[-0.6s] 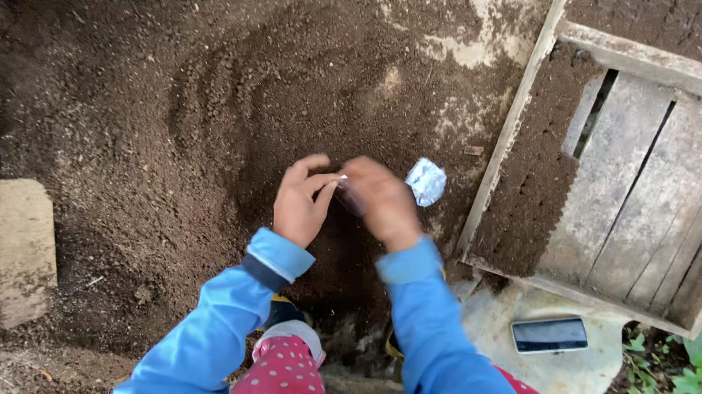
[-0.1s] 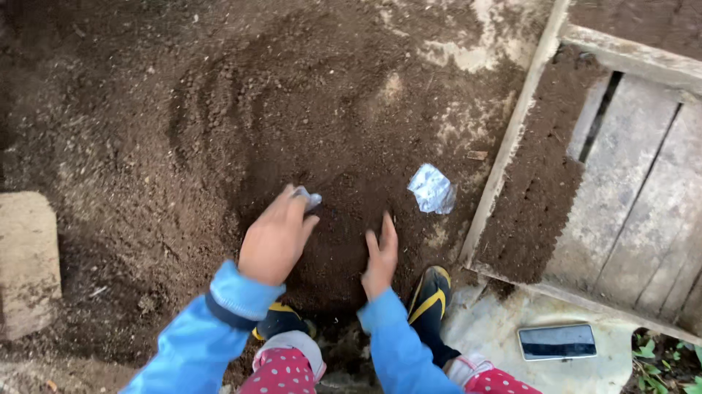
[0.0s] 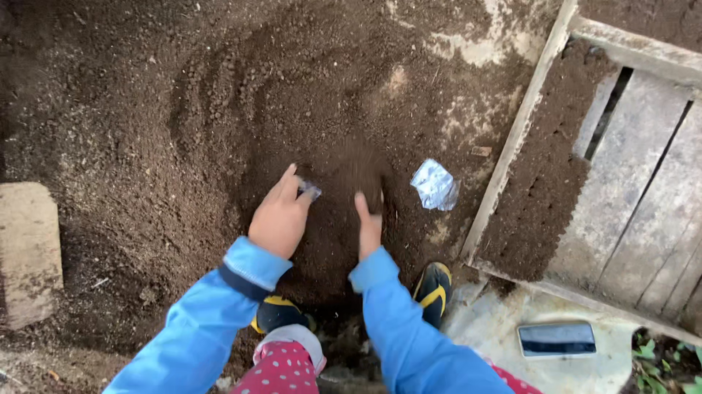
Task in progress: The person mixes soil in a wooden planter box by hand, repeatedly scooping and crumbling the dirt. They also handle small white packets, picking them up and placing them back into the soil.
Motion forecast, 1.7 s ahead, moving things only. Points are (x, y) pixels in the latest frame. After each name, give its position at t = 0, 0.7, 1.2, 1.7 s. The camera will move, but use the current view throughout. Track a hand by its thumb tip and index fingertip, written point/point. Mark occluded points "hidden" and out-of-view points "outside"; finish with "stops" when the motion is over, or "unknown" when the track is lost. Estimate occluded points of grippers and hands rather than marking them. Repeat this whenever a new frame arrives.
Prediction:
small clear plastic packet: (308, 189) hidden hidden (290, 193)
handful of brown soil: hidden hidden (282, 203) (326, 205)
left hand: (307, 203)/(309, 194) (303, 201)/(297, 193) (304, 200)/(291, 171) (293, 215)/(285, 188)
right hand: (354, 200)/(377, 189) (342, 89)/(321, 103) (302, 168)/(283, 150) (294, 167)/(284, 167)

